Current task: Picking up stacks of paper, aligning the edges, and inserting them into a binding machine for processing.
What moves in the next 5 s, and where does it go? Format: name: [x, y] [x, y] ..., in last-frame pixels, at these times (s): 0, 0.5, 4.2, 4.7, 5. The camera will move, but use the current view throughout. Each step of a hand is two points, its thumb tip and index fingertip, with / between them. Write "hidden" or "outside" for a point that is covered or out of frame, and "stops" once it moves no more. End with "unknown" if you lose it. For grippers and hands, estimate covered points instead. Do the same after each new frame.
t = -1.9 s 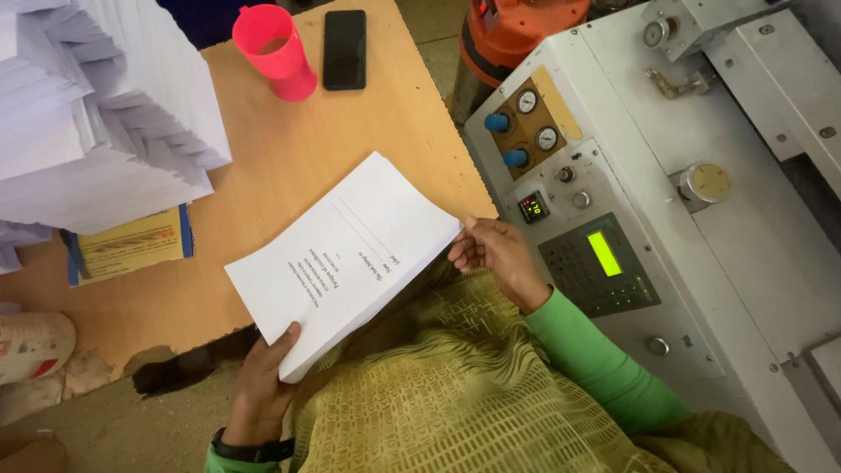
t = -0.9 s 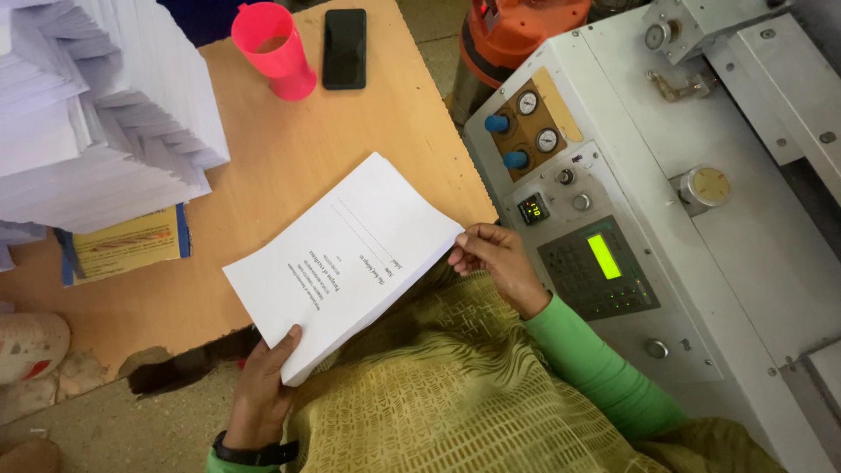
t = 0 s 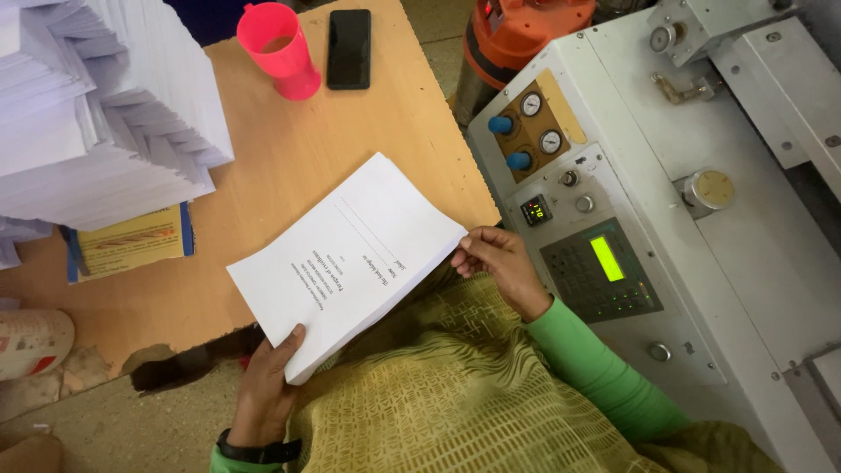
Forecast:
right hand: [463, 240]/[459, 253] [463, 241]/[458, 252] [686, 212]/[757, 161] [734, 206]/[780, 187] [751, 218]/[804, 212]

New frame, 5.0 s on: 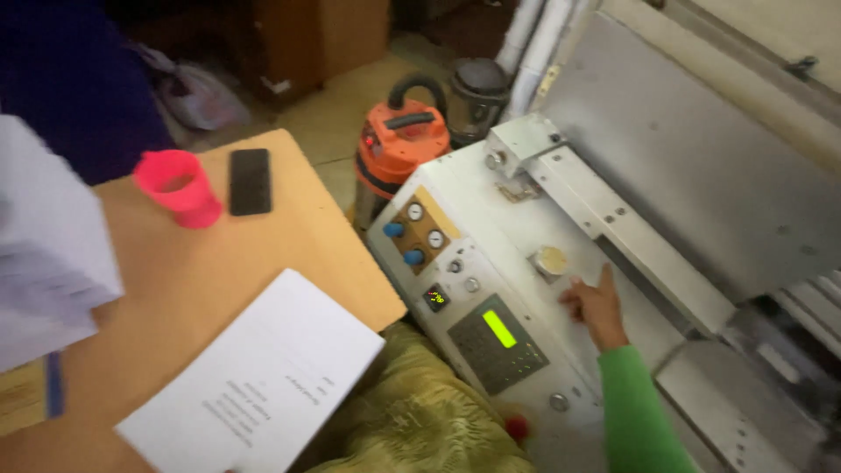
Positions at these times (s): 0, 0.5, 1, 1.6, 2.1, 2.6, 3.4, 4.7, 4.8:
stack of white printed sheets: hidden [269, 388] [269, 394] [272, 391] [274, 391] [270, 394] [270, 395] [236, 411] [214, 364]
right hand: [575, 280]/[605, 270] [521, 296]/[537, 248] [483, 313]/[500, 269] [446, 340]/[457, 295] [429, 355]/[430, 318] [425, 359]/[425, 324] [424, 359]/[418, 333] [319, 390]/[309, 361] [315, 353]/[306, 322]

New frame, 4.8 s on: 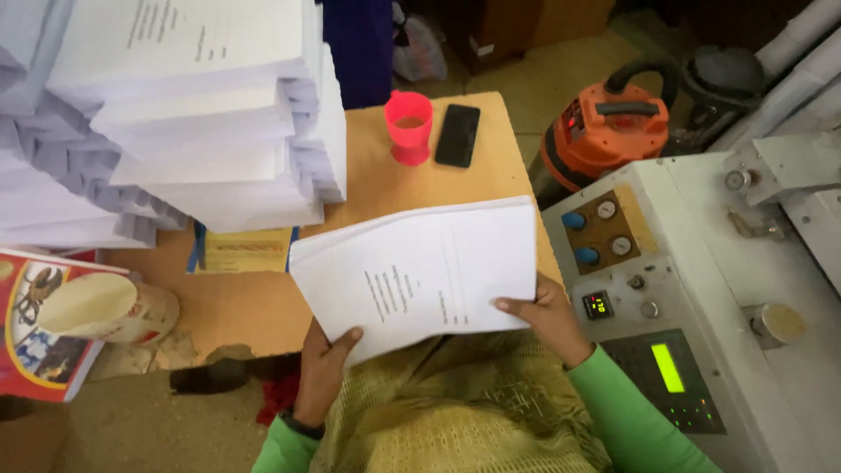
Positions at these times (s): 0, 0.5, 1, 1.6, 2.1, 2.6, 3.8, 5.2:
stack of white printed sheets: [418, 276] [437, 245] [442, 248] [430, 247] [445, 250] [613, 220] outside [522, 259]
left hand: [357, 327]/[331, 287] [384, 271]/[356, 243] [386, 276]/[377, 254] [374, 284]/[359, 262] unknown
right hand: [498, 302]/[496, 273] [490, 259]/[507, 223] [501, 260]/[511, 224] [538, 226]/[539, 208] [547, 227]/[543, 205] outside outside [651, 257]/[650, 243]

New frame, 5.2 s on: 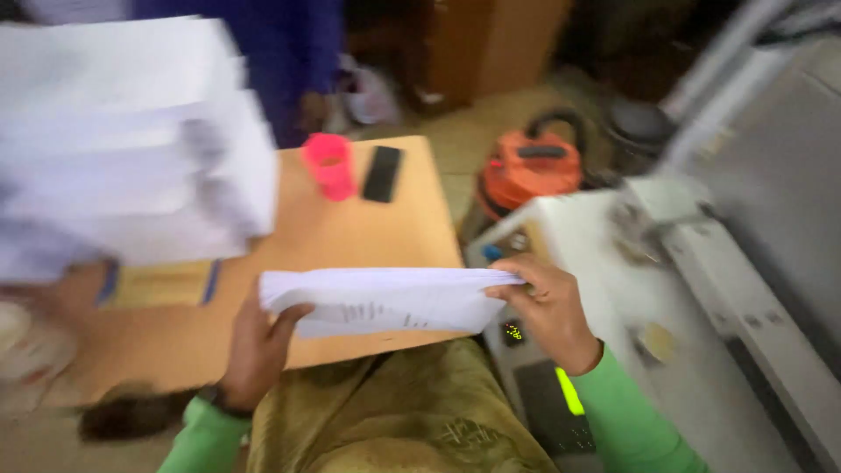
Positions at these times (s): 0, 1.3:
stack of white printed sheets: [392, 300] [354, 307]
left hand: [304, 302]/[294, 289] [268, 340]/[257, 320]
right hand: [490, 285]/[490, 274] [387, 319]/[395, 297]

